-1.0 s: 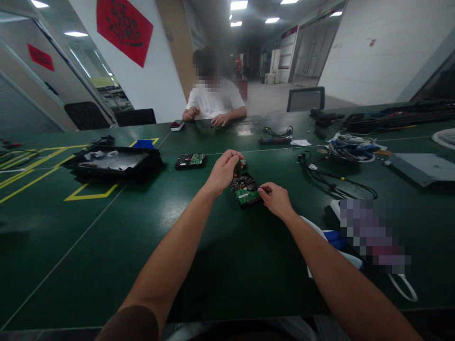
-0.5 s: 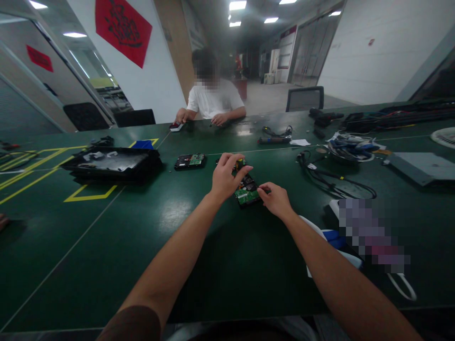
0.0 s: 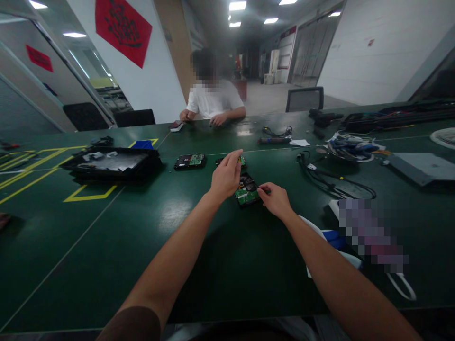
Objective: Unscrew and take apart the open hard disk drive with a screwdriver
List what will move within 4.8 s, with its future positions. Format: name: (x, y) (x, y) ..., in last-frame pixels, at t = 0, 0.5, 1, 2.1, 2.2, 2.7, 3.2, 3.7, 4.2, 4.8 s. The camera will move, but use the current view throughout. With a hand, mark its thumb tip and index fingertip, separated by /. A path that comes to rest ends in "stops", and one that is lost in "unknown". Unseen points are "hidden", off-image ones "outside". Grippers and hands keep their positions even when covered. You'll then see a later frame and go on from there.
left hand: (240, 163)/(244, 150) (241, 166)/(240, 151) (244, 166)/(247, 150) (245, 167)/(245, 158) (242, 164)/(240, 159) (233, 154)/(235, 159) (231, 156)/(232, 161) (232, 157)/(235, 162) (238, 159)/(243, 164) (234, 156)/(237, 162)

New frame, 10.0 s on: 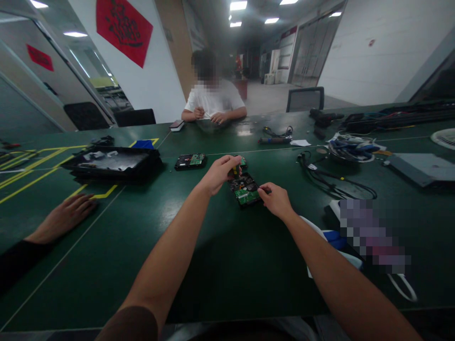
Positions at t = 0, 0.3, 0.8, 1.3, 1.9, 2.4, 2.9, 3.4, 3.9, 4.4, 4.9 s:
yellow and black screwdriver: (234, 171) (233, 172) (235, 170) (231, 170) (231, 170) (234, 171) (234, 169) (231, 168) (234, 167) (235, 163) (234, 162)
left hand: (242, 156)/(241, 164) (238, 157)/(243, 164) (239, 157)/(239, 161) (233, 158)/(236, 162) (233, 157)/(235, 161) (237, 158)/(240, 161) (241, 155)/(240, 163) (235, 155)/(235, 156) (242, 158)/(240, 158) (246, 166)/(244, 158) (243, 164)/(241, 157)
right hand: (259, 189)/(259, 190) (259, 189)/(259, 189) (259, 189)/(259, 189) (259, 189)/(259, 189) (259, 189)/(259, 189) (259, 189)/(259, 189) (259, 189)/(259, 190) (259, 189)/(259, 189) (260, 189)/(259, 189) (260, 189)/(259, 189) (284, 175)/(282, 178)

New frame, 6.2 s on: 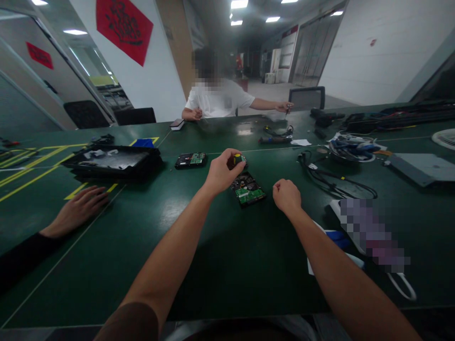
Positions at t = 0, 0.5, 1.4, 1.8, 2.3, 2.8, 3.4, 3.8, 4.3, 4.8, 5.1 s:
yellow and black screwdriver: (235, 161) (234, 161) (227, 160) (229, 163) (230, 161) (225, 159) (229, 163) stops
left hand: (243, 164)/(242, 156) (243, 164)/(241, 158) (235, 163)/(232, 157) (236, 167)/(235, 161) (235, 166)/(236, 158) (231, 163)/(231, 156) (235, 169)/(235, 160) (235, 169)/(235, 162) (234, 169)/(235, 161) (238, 169)/(234, 162) (239, 170)/(233, 162)
right hand: (276, 186)/(275, 187) (243, 195)/(243, 195) (256, 187)/(260, 184) (254, 189)/(259, 187) (250, 191)/(257, 193) (242, 207)/(239, 199) (243, 203)/(239, 198) (243, 197)/(238, 192) stops

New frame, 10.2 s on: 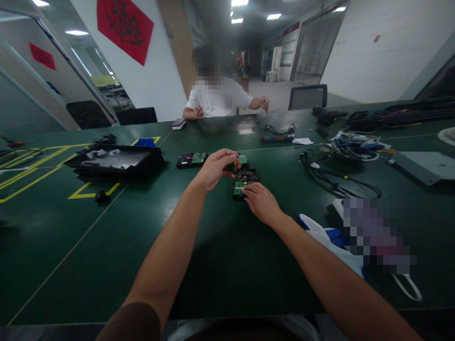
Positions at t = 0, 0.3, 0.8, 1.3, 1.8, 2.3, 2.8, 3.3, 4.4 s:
left hand: (239, 156)/(239, 157) (236, 156)/(238, 160) (233, 155)/(237, 158) (237, 153)/(237, 162) (236, 155)/(237, 158) (229, 154)/(234, 160) stops

